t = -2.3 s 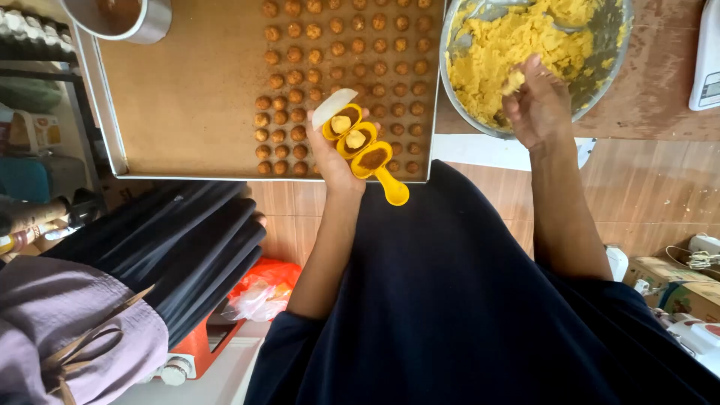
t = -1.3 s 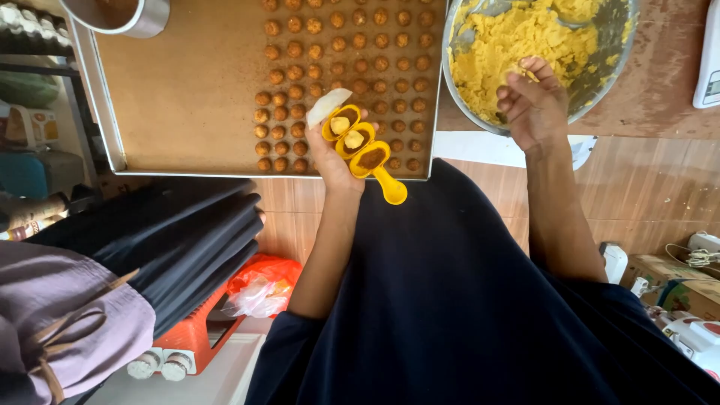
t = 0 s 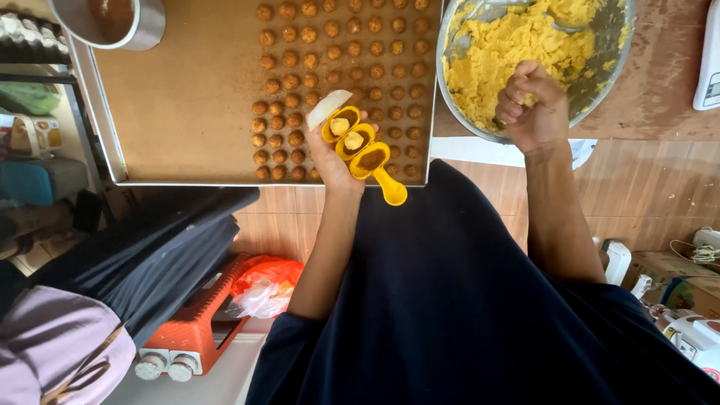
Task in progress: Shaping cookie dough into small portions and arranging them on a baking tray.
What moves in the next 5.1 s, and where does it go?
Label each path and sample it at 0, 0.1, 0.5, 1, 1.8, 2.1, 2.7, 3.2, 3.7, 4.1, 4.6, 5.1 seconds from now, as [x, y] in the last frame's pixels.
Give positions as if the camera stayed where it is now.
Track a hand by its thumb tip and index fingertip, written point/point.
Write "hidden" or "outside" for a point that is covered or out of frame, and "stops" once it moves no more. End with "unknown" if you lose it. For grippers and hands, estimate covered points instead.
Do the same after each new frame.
small dough ball: hidden hidden hidden hidden [470, 94] [471, 103] [454, 104] [446, 105] [433, 125] [378, 150] [371, 157] hidden
left hand: [314, 120]/[338, 100] [313, 121]/[341, 101] [312, 121]/[340, 100] [312, 119]/[339, 100] [306, 115]/[343, 95] [305, 114]/[344, 94] [302, 115]/[336, 94] [302, 113]/[338, 94] [302, 114]/[339, 97] [307, 114]/[341, 94] [302, 115]/[347, 95] [346, 119]/[355, 102]
right hand: [522, 77]/[525, 76] [518, 80]/[515, 74] [515, 87]/[510, 75] [533, 59]/[516, 81] [487, 84]/[474, 75] [478, 87]/[472, 87] [466, 91]/[452, 87] [448, 110]/[441, 92] [433, 110]/[430, 114] [376, 162]/[369, 139] [410, 130]/[404, 123] [517, 70]/[513, 64]

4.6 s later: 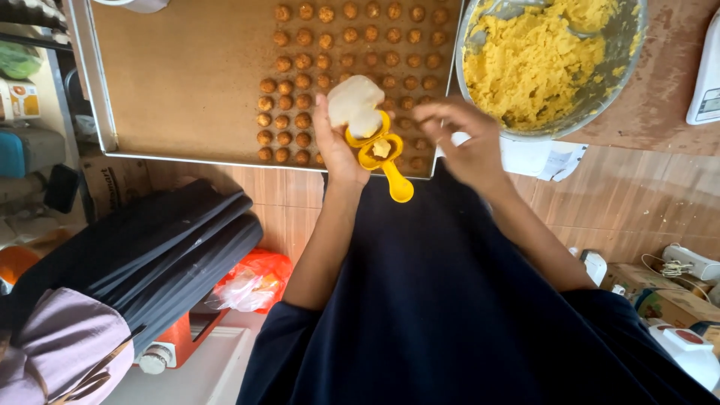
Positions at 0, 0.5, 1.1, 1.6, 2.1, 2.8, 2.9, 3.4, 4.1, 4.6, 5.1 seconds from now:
yellow plastic ball mold with clear lid: [367, 133] [371, 127] [377, 127] [387, 118] [334, 103] [293, 91] [271, 85] [211, 75] [227, 67] [245, 76] [244, 73]
left hand: [314, 100]/[360, 83] [358, 108]/[367, 92] [361, 101]/[365, 92] [379, 101]/[376, 86] [324, 88]/[294, 57] [278, 73]/[262, 46] [262, 72]/[256, 50] [185, 70]/[189, 55] [207, 56]/[169, 35] [223, 59]/[192, 33] [232, 58]/[202, 31]
right hand: [426, 123]/[420, 115] [530, 71]/[527, 65] [511, 83]/[514, 65] [512, 81]/[513, 63] [513, 81]/[513, 64] [509, 80]/[509, 64] [511, 79]/[510, 65] [507, 77]/[507, 62] [505, 78]/[504, 65] [502, 82]/[502, 71] [498, 79]/[498, 69]

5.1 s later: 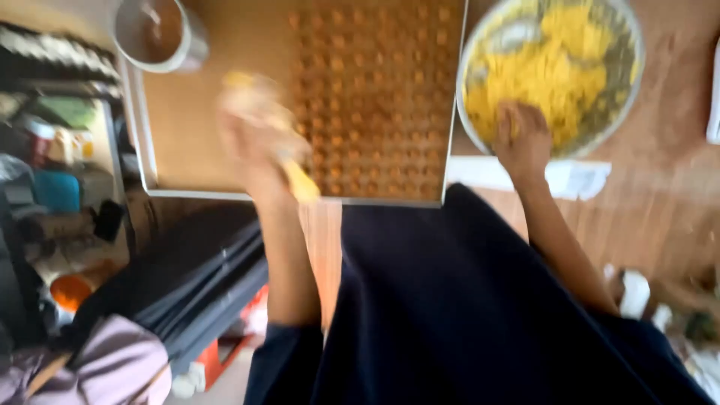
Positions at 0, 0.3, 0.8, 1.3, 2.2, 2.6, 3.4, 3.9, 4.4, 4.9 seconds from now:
yellow plastic ball mold with clear lid: [268, 128] [257, 126] [285, 123] [275, 117] [302, 134] [262, 126] [251, 124] [264, 123] [286, 129] [294, 129]
left hand: [258, 119]/[233, 96] [239, 124]/[217, 101] [278, 113]/[270, 95] [259, 107]/[235, 80] [293, 126]/[256, 104] [253, 121]/[224, 99] [228, 119]/[209, 105] [244, 117]/[222, 98] [272, 121]/[245, 97] [274, 117]/[265, 97]

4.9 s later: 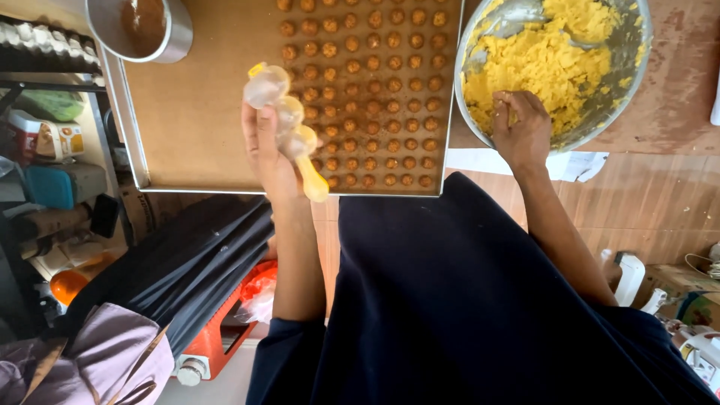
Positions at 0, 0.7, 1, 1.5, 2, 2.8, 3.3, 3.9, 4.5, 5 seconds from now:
yellow plastic ball mold with clear lid: [286, 121] [284, 104] [303, 81] [351, 80] [339, 104] [303, 126] [326, 119] [301, 113] [315, 131] [238, 115]
left hand: [263, 110]/[254, 88] [256, 94]/[273, 80] [295, 77]/[263, 48] [343, 72]/[318, 41] [331, 99]/[310, 81] [293, 112]/[275, 87] [321, 107]/[297, 81] [303, 112]/[283, 85] [324, 122]/[294, 94] [215, 116]/[227, 107]
right hand: [500, 102]/[498, 97] [492, 106]/[491, 99] [490, 107]/[489, 98] [497, 112]/[496, 104] [503, 110]/[502, 100] [511, 101]/[511, 92] [510, 106]/[507, 97] [510, 106]/[508, 98] [503, 105]/[501, 94] [499, 81]/[499, 68]

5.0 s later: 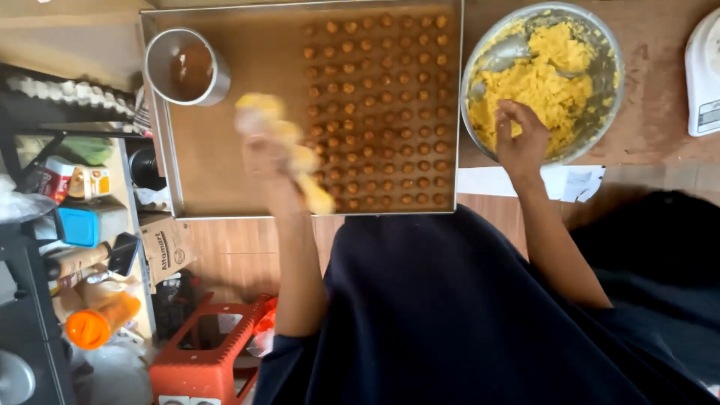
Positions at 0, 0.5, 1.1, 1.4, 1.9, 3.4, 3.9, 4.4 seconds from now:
yellow plastic ball mold with clear lid: [283, 143] [309, 131] [290, 127] [287, 142] [297, 154] [266, 156] [221, 182] [226, 187]
small dough ball: hidden hidden hidden hidden hidden [271, 129] [296, 117] [300, 138]
small dough ball: hidden hidden hidden hidden [301, 148] [267, 147] [223, 174] [227, 179]
small dough ball: hidden hidden hidden hidden [307, 167] [285, 160] [240, 183] [244, 187]
left hand: [266, 143]/[274, 136] [257, 116]/[297, 97] [252, 114]/[284, 96] [261, 121]/[272, 94] [256, 129]/[291, 112] [217, 144]/[261, 127] [168, 179]/[198, 150] [173, 183]/[206, 155]
right hand: [503, 114]/[502, 104] [333, 166]/[338, 114] [297, 157]/[297, 88] [307, 160]/[300, 83] [324, 101]/[328, 97] [290, 136]/[291, 118] [306, 128]/[309, 114] [311, 153]/[308, 135]

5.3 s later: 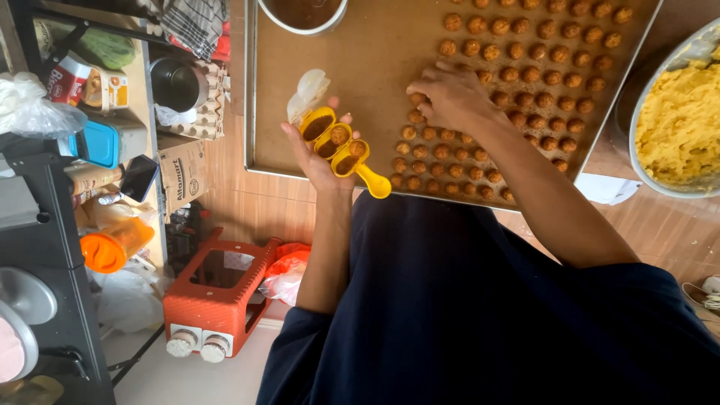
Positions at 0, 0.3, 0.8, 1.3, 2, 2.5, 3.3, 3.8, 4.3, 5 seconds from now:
yellow plastic ball mold with clear lid: [336, 144] [337, 143] [338, 143] [340, 141] [339, 142] [340, 142] [362, 140] [351, 141] [335, 144] [332, 145]
small dough ball: [340, 134] [341, 134] [341, 133] [343, 131] [342, 132] [342, 132] [368, 130] hidden hidden [425, 64]
left hand: [280, 128]/[315, 98] [282, 128]/[314, 98] [283, 127]/[315, 96] [285, 124]/[317, 95] [283, 127]/[315, 98] [284, 125]/[318, 96] [315, 118]/[341, 87] [307, 126]/[334, 95] [284, 131]/[320, 103] [275, 132]/[316, 101]
right hand: [421, 109]/[413, 92] [421, 113]/[410, 90] [417, 106]/[418, 84] [421, 130]/[430, 108] [431, 108]/[436, 94] [419, 106]/[423, 89] [361, 147]/[378, 119] [353, 147]/[364, 124] [342, 140]/[343, 119] [422, 77]/[416, 58]

